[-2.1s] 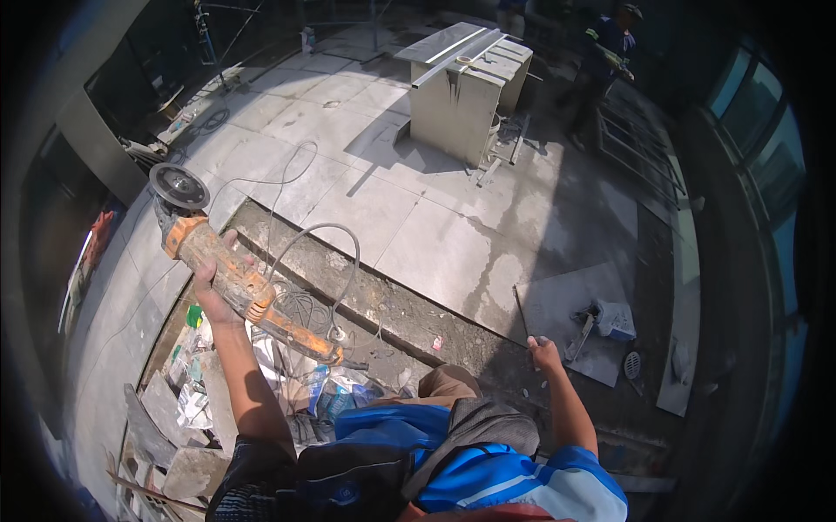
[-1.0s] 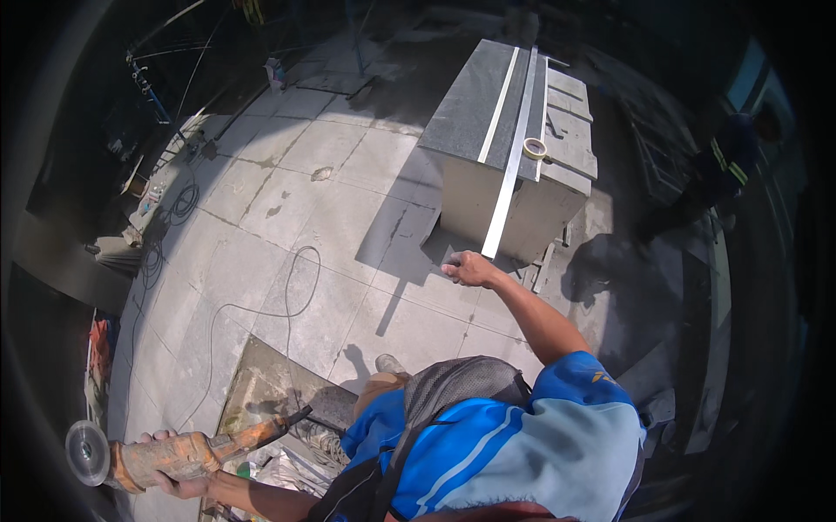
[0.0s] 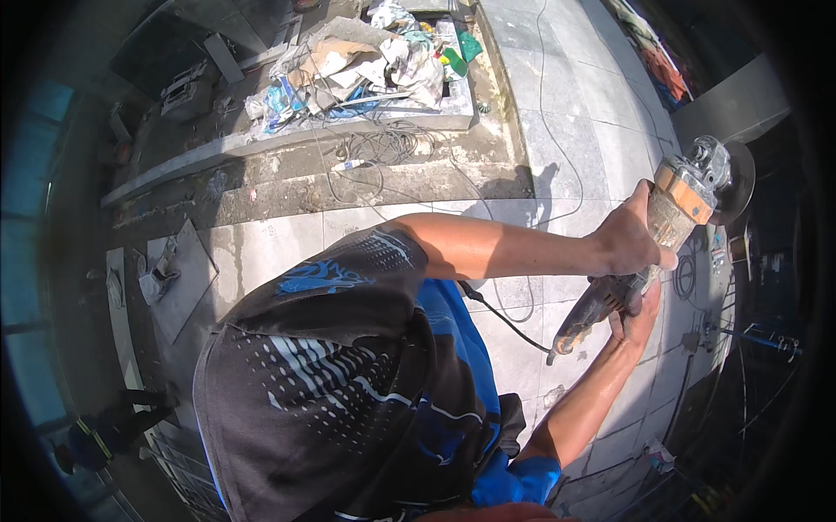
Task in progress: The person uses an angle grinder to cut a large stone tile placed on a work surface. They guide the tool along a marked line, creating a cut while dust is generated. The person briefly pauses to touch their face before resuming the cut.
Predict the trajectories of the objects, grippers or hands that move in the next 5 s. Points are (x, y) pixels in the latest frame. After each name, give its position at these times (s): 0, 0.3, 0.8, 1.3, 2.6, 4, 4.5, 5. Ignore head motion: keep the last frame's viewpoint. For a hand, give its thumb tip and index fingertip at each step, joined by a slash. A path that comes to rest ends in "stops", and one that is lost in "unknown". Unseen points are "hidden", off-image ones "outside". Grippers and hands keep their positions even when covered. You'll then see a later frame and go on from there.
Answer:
orange angle grinder: (660, 235) (641, 160) (719, 160) (683, 132) outside outside outside outside
black power cord: (503, 317) (503, 317) (523, 270) (473, 340) outside stops
left hand: (667, 264)/(656, 202) (559, 159)/(565, 183) (408, 263)/(391, 278) outside outside outside outside outside
right hand: (635, 283)/(635, 250) (651, 193)/(619, 151) (736, 181)/(702, 129) (706, 146)/(661, 104) outside outside outside outside

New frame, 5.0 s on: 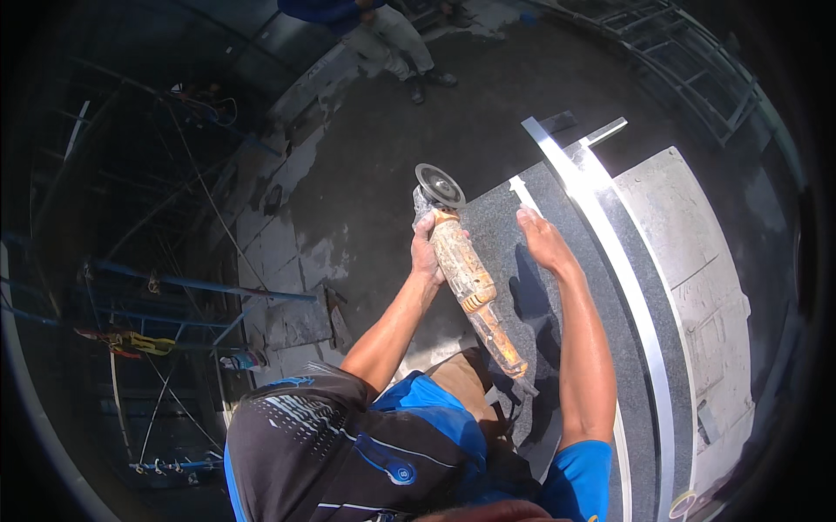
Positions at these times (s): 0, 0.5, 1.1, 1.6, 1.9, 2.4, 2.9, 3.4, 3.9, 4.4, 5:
orange angle grinder: (464, 271) (447, 281) (452, 280) (502, 322) (520, 335) (442, 296) (380, 251) (391, 287) (405, 287) (412, 286) (408, 299)
large dark gray stone tile: (594, 307) (594, 307) (594, 307) (594, 307) (594, 307) (593, 377) (598, 383) (599, 388) (595, 369) stops
left hand: (423, 212)/(449, 211) (403, 225)/(432, 223) (408, 223)/(438, 223) (466, 245)/(489, 240) (497, 266)/(520, 263) (404, 239)/(439, 234) (335, 203)/(380, 199) (342, 242)/(381, 233) (354, 238)/(392, 227) (367, 234)/(406, 230) (357, 249)/(391, 240)
right hand: (520, 214)/(524, 211) (534, 235)/(546, 230) (460, 343)/(483, 287) (490, 421)/(542, 363) (493, 419)/(551, 372) outside/(544, 510) (568, 490)/(579, 471) (555, 504)/(553, 476) (551, 483)/(522, 469) (547, 482)/(520, 463) (569, 472)/(541, 459)

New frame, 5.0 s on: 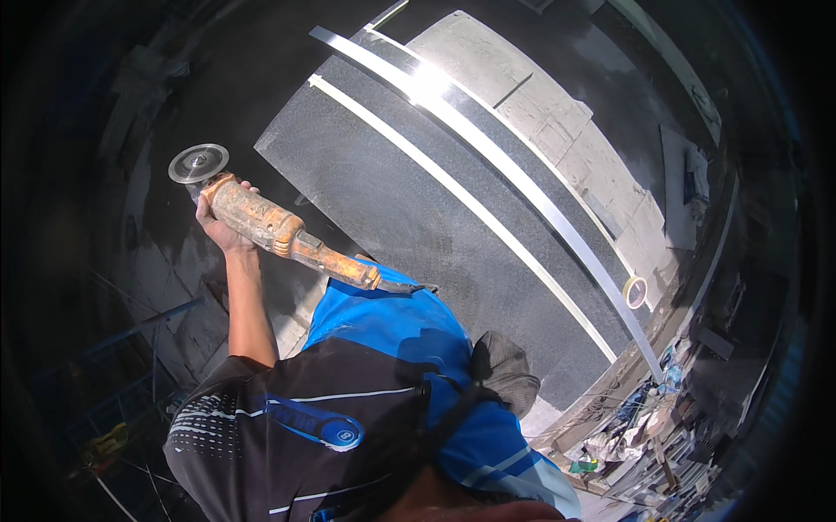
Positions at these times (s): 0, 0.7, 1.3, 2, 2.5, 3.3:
orange angle grinder: (261, 222) (271, 213) (267, 209) (253, 211) (257, 192) (295, 190)
black power cord: (425, 287) (425, 287) (425, 287) (425, 287) (425, 287) (465, 330)
large dark gray stone tile: (470, 215) (482, 192) (471, 194) (479, 207) (487, 196) (493, 179)
left hand: (198, 198)/(224, 175) (202, 190)/(232, 164) (201, 187)/(228, 166) (197, 182)/(228, 159) (198, 172)/(231, 147) (237, 155)/(274, 136)
right hand: (506, 322)/(473, 323) (512, 323)/(484, 322) (513, 332)/(490, 329) (495, 322)/(483, 324) (499, 316)/(472, 311) (468, 339)/(477, 320)

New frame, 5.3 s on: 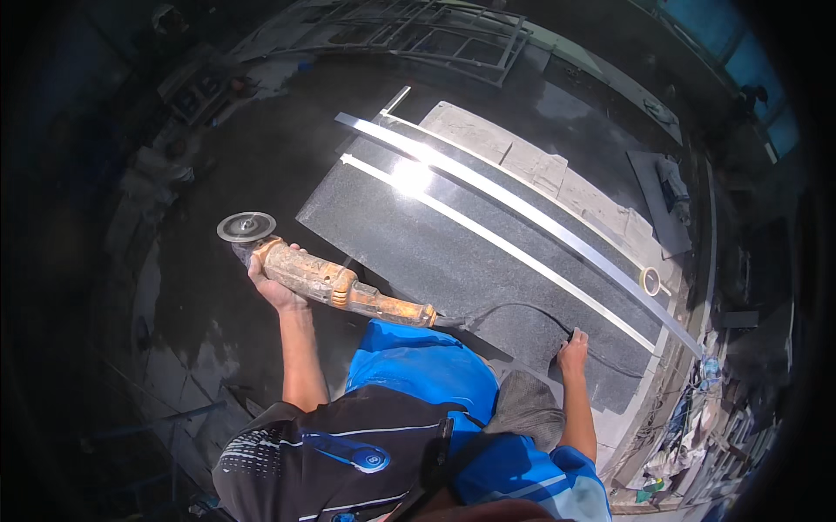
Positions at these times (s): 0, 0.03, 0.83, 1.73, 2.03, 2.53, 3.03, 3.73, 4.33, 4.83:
black power cord: (522, 305) (521, 308) (460, 298) (460, 298) (460, 298) (460, 298) (460, 298) (460, 298) (463, 303) (469, 305)
left hand: (245, 259)/(270, 242) (249, 259)/(273, 242) (253, 268)/(273, 248) (247, 283)/(266, 261) (252, 278)/(271, 255) (249, 284)/(268, 257) (252, 284)/(269, 254) (244, 290)/(257, 257) (246, 274)/(266, 249) (244, 269)/(267, 246)
right hand: (563, 337)/(572, 323) (565, 342)/(576, 326) (654, 166)/(655, 119) unknown

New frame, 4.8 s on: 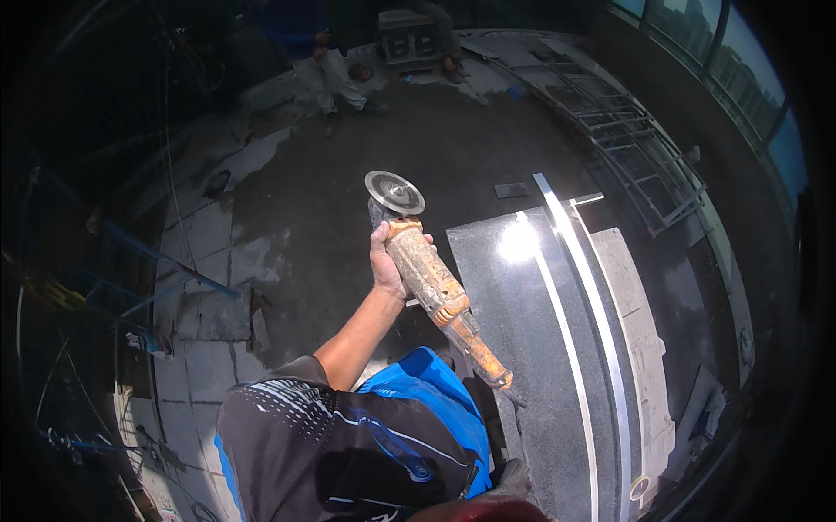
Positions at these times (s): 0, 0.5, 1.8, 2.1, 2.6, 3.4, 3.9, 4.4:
orange angle grinder: (428, 281) (430, 286) (404, 295) (426, 286) (437, 286) (425, 275) (407, 279) (404, 284)
black power cord: (519, 424) (588, 439) (569, 442) (585, 425) (613, 399) stops
left hand: (377, 221)/(413, 223) (379, 236)/(409, 237) (338, 251)/(364, 243) (365, 227)/(399, 223) (376, 226)/(409, 209) (371, 220)/(413, 207) (355, 232)/(390, 219) (356, 234)/(388, 222)
right hand: (529, 501)/(540, 494) (637, 455)/(649, 447) (617, 468)/(616, 466) (641, 447)/(650, 435) (669, 366)/(678, 351) (779, 261)/(770, 190) (795, 199)/(765, 101) unknown

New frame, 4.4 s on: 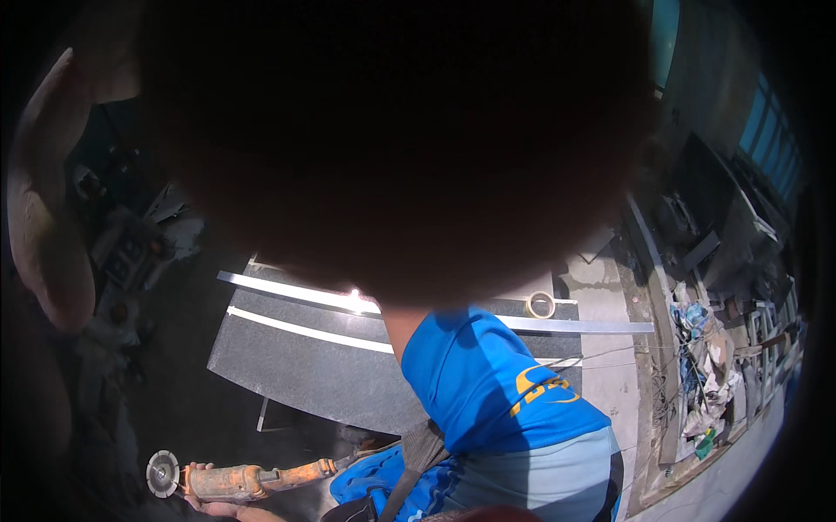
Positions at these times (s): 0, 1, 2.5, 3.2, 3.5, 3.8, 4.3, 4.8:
orange angle grinder: (235, 483) (225, 471) (234, 491) (235, 488) (243, 456) (244, 453) (247, 458) (249, 466)
left hand: (184, 494)/(183, 464) (175, 478)/(178, 446) (183, 502)/(183, 465) (181, 504)/(178, 469) (186, 478)/(188, 444) (186, 474)/(192, 445) (190, 474)/(193, 450) (191, 478)/(196, 456)
right hand: (266, 315)/(127, 182) (331, 301)/(172, 179) (457, 383)/(401, 367) (383, 420)/(350, 394) (320, 465)/(284, 428) (314, 443)/(284, 418) (316, 458)/(295, 432) (319, 463)/(298, 438)

